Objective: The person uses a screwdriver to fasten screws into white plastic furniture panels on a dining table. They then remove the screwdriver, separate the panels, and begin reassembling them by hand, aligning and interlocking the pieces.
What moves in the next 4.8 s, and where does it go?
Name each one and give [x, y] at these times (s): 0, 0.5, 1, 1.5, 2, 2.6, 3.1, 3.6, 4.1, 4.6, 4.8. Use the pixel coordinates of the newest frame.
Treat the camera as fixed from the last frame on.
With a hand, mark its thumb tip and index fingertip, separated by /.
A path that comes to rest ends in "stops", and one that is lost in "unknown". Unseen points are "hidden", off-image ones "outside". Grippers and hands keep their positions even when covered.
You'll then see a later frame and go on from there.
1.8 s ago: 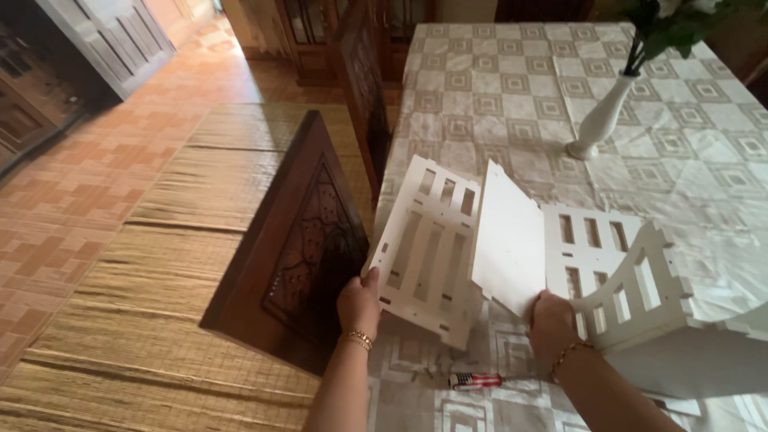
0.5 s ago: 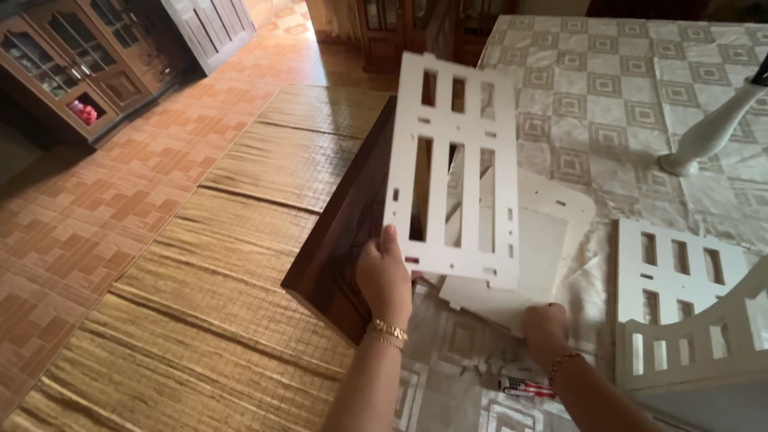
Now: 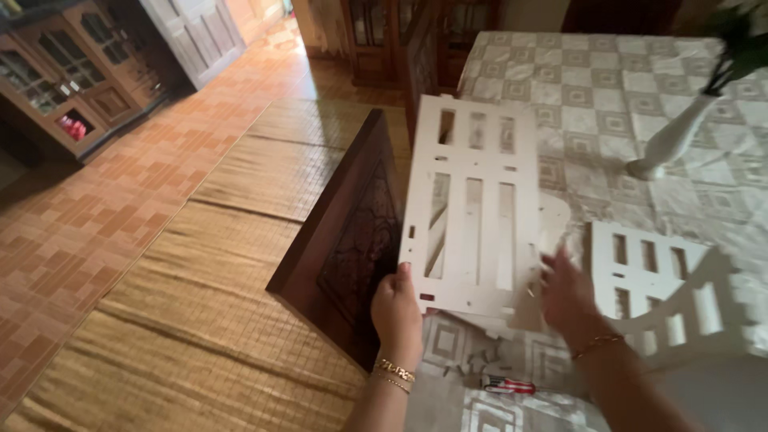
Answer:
white slotted side panel: [473, 204] [575, 214] outside outside outside outside outside outside outside outside outside
left hand: [405, 266]/[420, 279] [466, 284]/[478, 275] [754, 308]/[738, 307] outside [767, 268]/[747, 283] [743, 281]/[722, 274] [747, 280]/[724, 280] [754, 286]/[727, 257] [733, 271]/[753, 278] [740, 267]/[749, 283] [734, 270]/[750, 279]
right hand: [558, 252]/[526, 260] [699, 283]/[682, 259] outside outside outside outside outside outside outside outside outside

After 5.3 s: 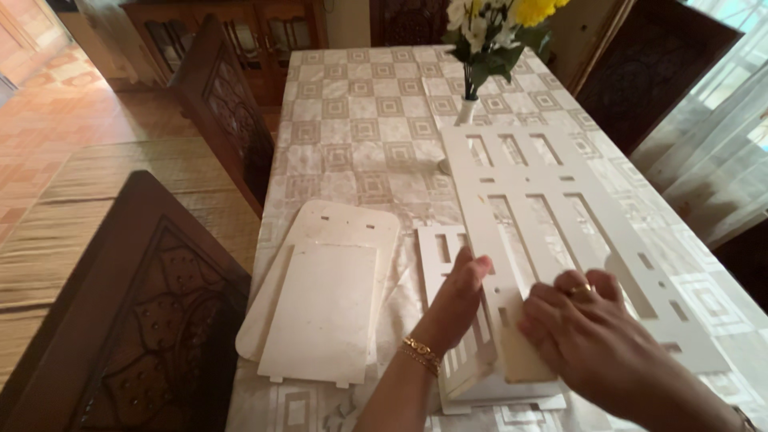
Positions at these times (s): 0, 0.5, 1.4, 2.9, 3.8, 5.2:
left hand: [483, 261]/[492, 270] [481, 267]/[486, 259] [549, 310]/[597, 295] [674, 355]/[616, 308] [474, 231]/[464, 243] [498, 262]/[503, 257]
right hand: [536, 331]/[532, 314] [524, 330]/[524, 317] [671, 296]/[645, 277] [624, 350]/[643, 286] [646, 264]/[626, 250] [521, 366]/[522, 308]

